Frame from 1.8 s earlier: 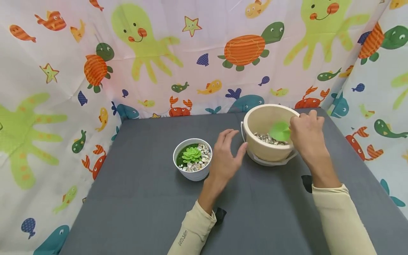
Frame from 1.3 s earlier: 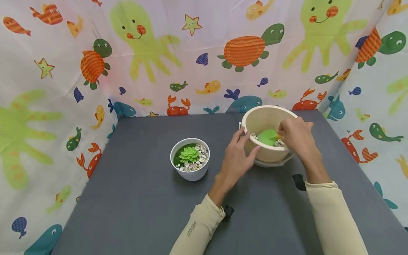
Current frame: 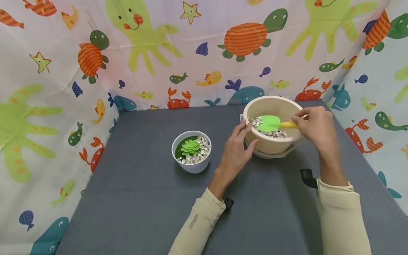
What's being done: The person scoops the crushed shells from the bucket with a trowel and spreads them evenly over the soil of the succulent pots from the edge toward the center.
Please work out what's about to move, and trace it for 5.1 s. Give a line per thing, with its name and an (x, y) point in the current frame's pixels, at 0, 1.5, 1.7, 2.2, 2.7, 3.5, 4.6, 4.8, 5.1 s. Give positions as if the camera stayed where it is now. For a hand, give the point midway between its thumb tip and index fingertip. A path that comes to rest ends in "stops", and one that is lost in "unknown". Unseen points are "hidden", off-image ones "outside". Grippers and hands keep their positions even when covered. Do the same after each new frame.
green trowel with yellow handle: (280, 124) (263, 122) (253, 125) (231, 130) (208, 139) (199, 142) (281, 108) (289, 113) (286, 122)
left hand: (255, 132) (220, 134) (214, 135) (192, 143) (186, 150) (186, 152) (199, 151) (219, 144) (239, 132)
right hand: (294, 117) (281, 115) (270, 117) (244, 123) (218, 133) (205, 143) (292, 107) (298, 110) (290, 118)

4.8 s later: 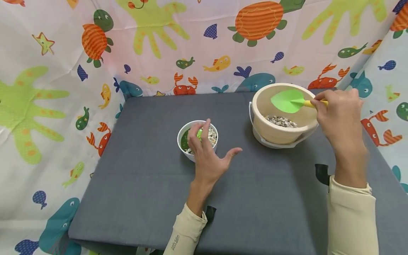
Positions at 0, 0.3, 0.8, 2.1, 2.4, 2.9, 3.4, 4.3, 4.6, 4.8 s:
green trowel with yellow handle: (303, 103) (299, 112) (296, 115) (289, 114) (294, 111) (304, 113) (301, 113) (231, 131) (217, 138) (212, 139)
left hand: (227, 134) (249, 122) (271, 122) (268, 124) (267, 125) (267, 125) (253, 119) (191, 138) stops
right hand: (313, 100) (303, 109) (299, 113) (301, 108) (308, 107) (319, 109) (318, 108) (244, 128) (228, 135) (221, 138)

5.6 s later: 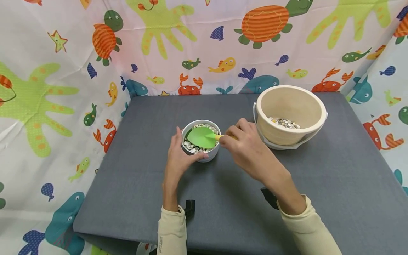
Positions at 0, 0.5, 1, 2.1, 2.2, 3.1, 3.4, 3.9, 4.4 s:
green trowel with yellow handle: (216, 137) (237, 123) (313, 105) (290, 121) (290, 121) (296, 115) (304, 113) (300, 112) (273, 118)
left hand: (194, 140) (198, 144) (216, 133) (271, 124) (271, 124) (270, 122) (269, 122) (261, 120) (230, 122)
right hand: (222, 144) (247, 131) (321, 110) (295, 118) (294, 118) (311, 110) (321, 108) (320, 107) (291, 112)

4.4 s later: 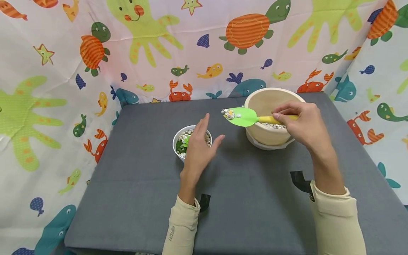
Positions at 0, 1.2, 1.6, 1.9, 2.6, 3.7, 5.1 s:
green trowel with yellow handle: (258, 119) (207, 138) (204, 135) (209, 128) (293, 108) (276, 122) (282, 114)
left hand: (218, 125) (187, 144) (187, 145) (185, 149) (206, 124) (258, 117) (246, 118)
right hand: (274, 113) (216, 136) (212, 138) (219, 132) (299, 107) (285, 114) (302, 105)

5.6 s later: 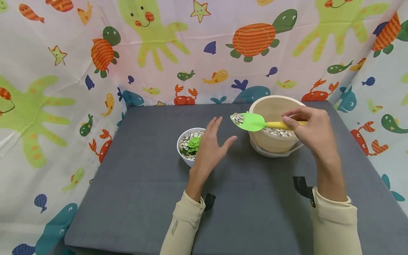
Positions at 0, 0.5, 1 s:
green trowel with yellow handle: (266, 125) (250, 130) (228, 135)
left hand: (230, 127) (212, 132) (193, 141)
right hand: (285, 116) (266, 121) (241, 127)

